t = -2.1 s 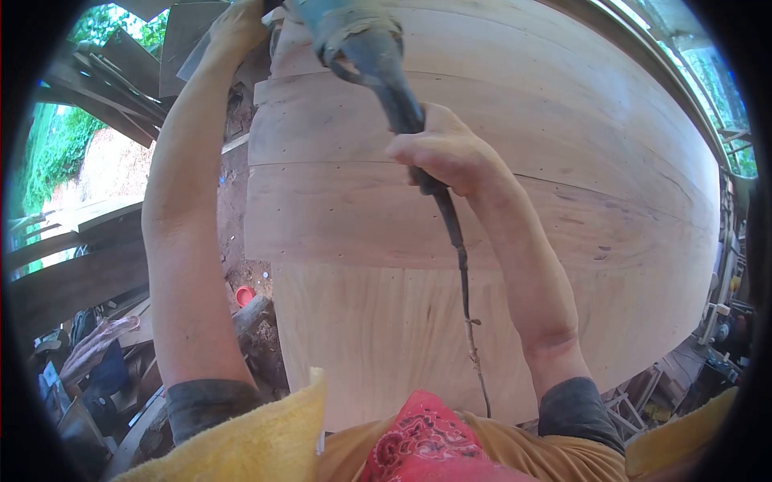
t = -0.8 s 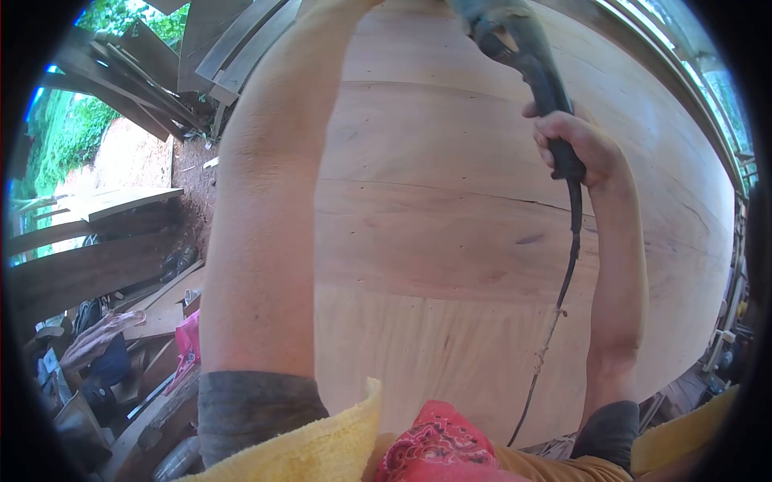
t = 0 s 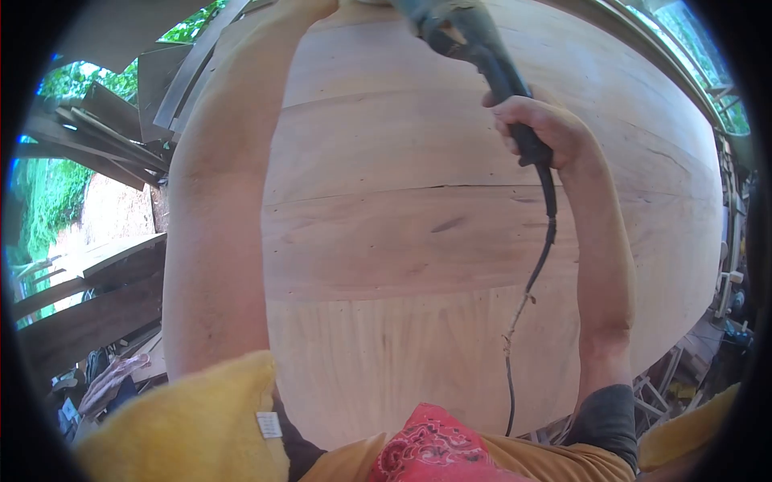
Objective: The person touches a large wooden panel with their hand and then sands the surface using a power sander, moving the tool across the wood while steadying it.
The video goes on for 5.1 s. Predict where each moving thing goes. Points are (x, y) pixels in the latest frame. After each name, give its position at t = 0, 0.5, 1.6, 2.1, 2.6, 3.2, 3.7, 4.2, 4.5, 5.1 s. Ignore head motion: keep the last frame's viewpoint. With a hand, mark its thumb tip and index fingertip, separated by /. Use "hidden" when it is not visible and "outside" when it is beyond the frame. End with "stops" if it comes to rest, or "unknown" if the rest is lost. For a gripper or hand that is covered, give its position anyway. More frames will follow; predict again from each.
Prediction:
teal corded power sander: (456, 27) (483, 63) (439, 67) (352, 60) (380, 75) (420, 100) (429, 164) (250, 215) (385, 230) (557, 268)
left hand: outside outside (318, 8)/(317, 1) (239, 38)/(240, 27) unknown
right hand: (497, 107)/(488, 106) (519, 181)/(510, 171) (469, 191)/(466, 179) (387, 168)/(395, 157) unknown

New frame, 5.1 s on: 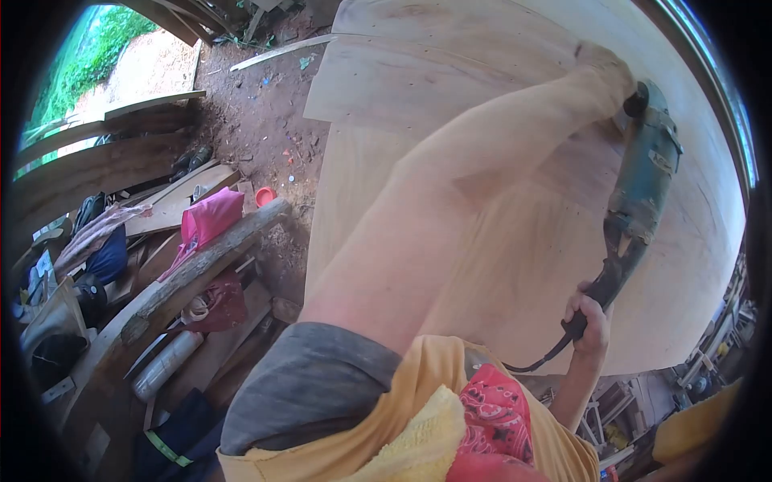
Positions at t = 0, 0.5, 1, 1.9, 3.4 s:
teal corded power sander: (637, 202) (430, 106) (570, 210) (419, 170) (675, 280)
left hand: (606, 85)/(604, 82) (294, 43)/(293, 37) (474, 79)/(474, 71) (283, 108)/(285, 95) (599, 158)/(593, 112)
right hand: (583, 296)/(583, 281) (456, 248)/(460, 229) (540, 318)/(542, 299) (454, 299)/(461, 278) (624, 329)/(624, 318)

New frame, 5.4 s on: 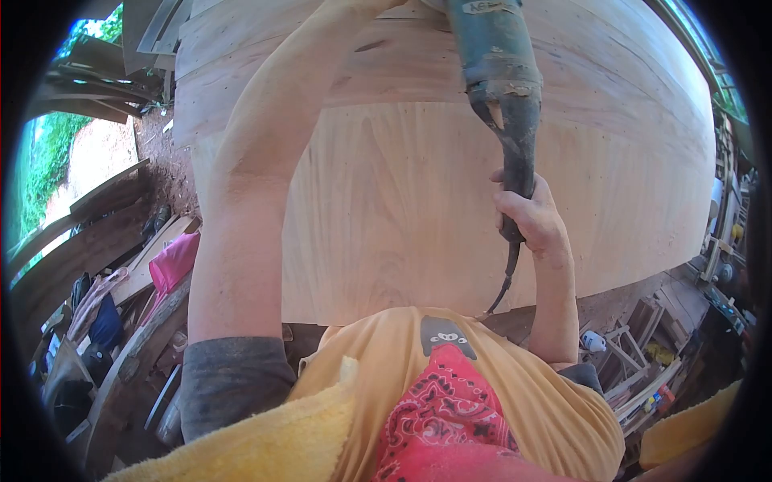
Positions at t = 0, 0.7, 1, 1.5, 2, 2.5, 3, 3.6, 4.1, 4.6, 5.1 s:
teal corded power sander: (502, 82) (391, 97) (477, 133) (416, 116) (398, 119) (581, 164) (460, 71) (446, 44) (584, 80) (365, 22) (526, 68)
left hand: outside (260, 54)/(261, 46) (349, 49)/(348, 40) (291, 57)/(288, 47) (267, 76)/(265, 68) (522, 55)/(522, 50) (332, 3)/(331, 0) outside outside (255, 6)/(248, 2) outside
right hand: (499, 195)/(498, 181) (428, 225)/(432, 203) (493, 256)/(493, 235) (442, 244)/(444, 223) (440, 246)/(442, 226) (564, 260)/(561, 246) (478, 191)/(480, 188) (474, 158)/(478, 156) (575, 162)/(567, 159) (400, 124)/(414, 125) (537, 175)/(533, 166)

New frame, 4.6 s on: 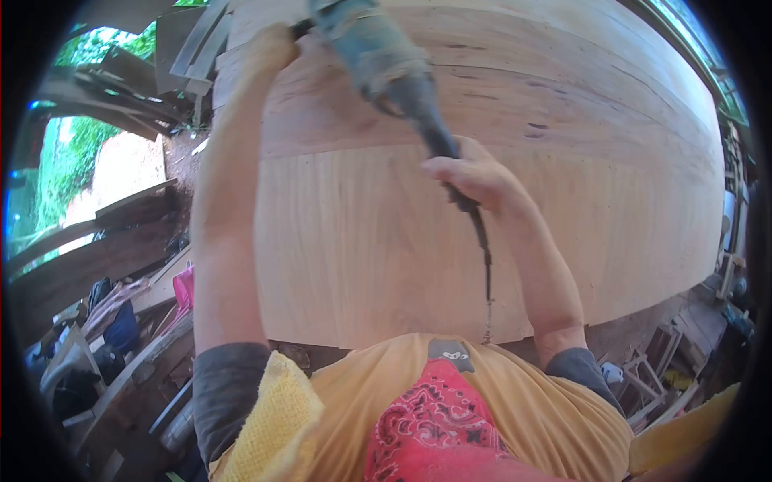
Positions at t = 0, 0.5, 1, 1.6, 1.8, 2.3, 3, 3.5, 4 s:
teal corded power sander: (390, 70) (533, 109) (573, 135) (348, 143) (424, 138) (628, 176) (576, 150) (627, 197) (474, 154)
left hand: (290, 47)/(283, 42) (436, 31)/(433, 26) (496, 39)/(490, 35) (254, 121)/(243, 117) (315, 98)/(303, 93) (589, 93)/(587, 85) (496, 53)/(493, 51) (587, 107)/(588, 101) (363, 86)/(363, 79)
right hand: (422, 166)/(434, 167) (544, 208)/(541, 201) (567, 226)/(564, 221) (410, 240)/(421, 232) (475, 250)/(477, 236) (611, 250)/(607, 244) (579, 240)/(576, 232) (606, 278)/(602, 271) (493, 258)/(496, 250)

